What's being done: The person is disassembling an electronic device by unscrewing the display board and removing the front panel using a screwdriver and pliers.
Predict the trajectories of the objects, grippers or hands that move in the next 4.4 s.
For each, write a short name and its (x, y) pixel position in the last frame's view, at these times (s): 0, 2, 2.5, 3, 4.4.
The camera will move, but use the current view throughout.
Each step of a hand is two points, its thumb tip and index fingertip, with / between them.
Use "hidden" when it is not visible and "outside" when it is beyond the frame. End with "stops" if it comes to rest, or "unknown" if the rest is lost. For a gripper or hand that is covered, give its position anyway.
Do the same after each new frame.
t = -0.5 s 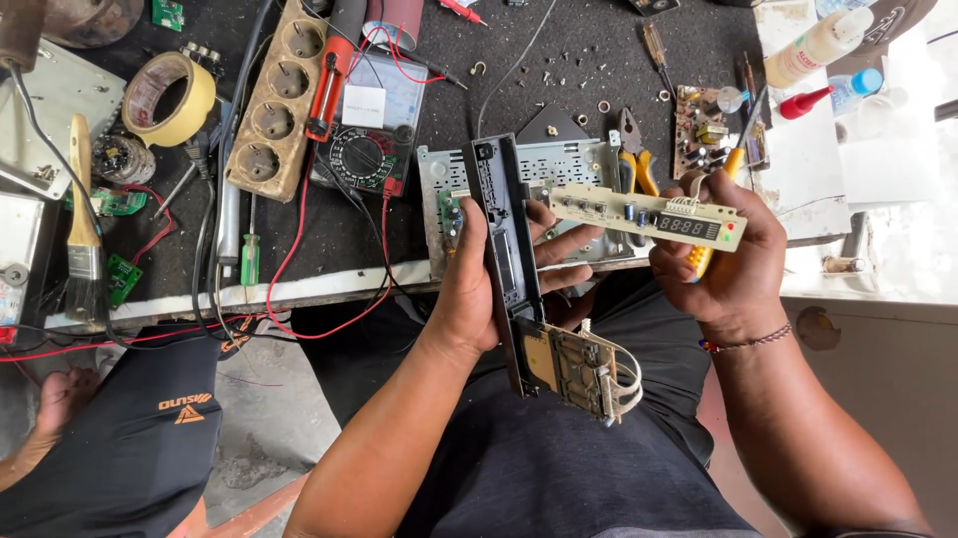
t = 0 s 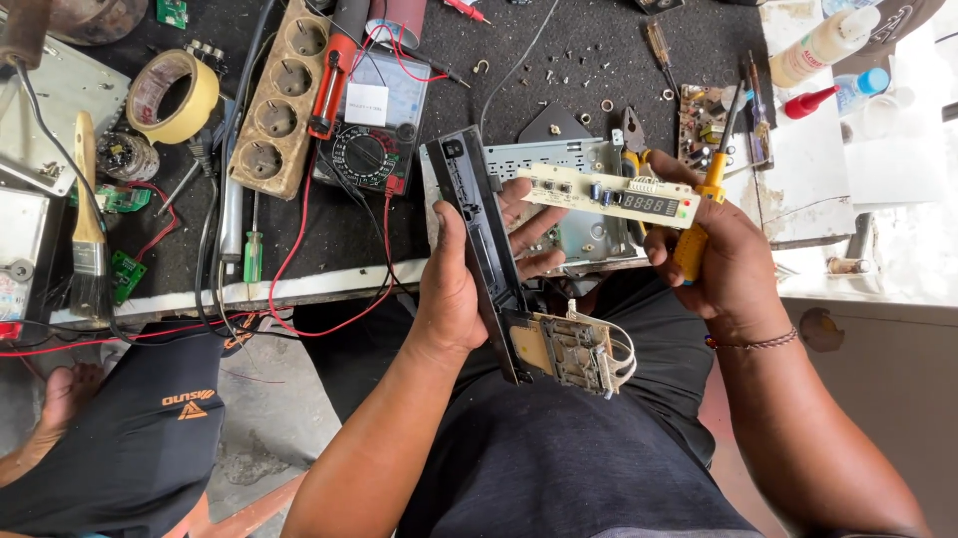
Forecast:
black front panel with attached tan circuit board: (485, 254) (456, 242) (449, 232) (453, 247) (424, 275)
long cream display board: (608, 196) (582, 167) (577, 158) (580, 176) (665, 49)
yellow-handled screwdriver: (711, 185) hidden hidden (884, 201) (731, 44)
left hand: (443, 211)/(521, 187) (406, 205)/(487, 169) (399, 202)/(486, 167) (401, 215)/(487, 174) (369, 224)/(453, 219)

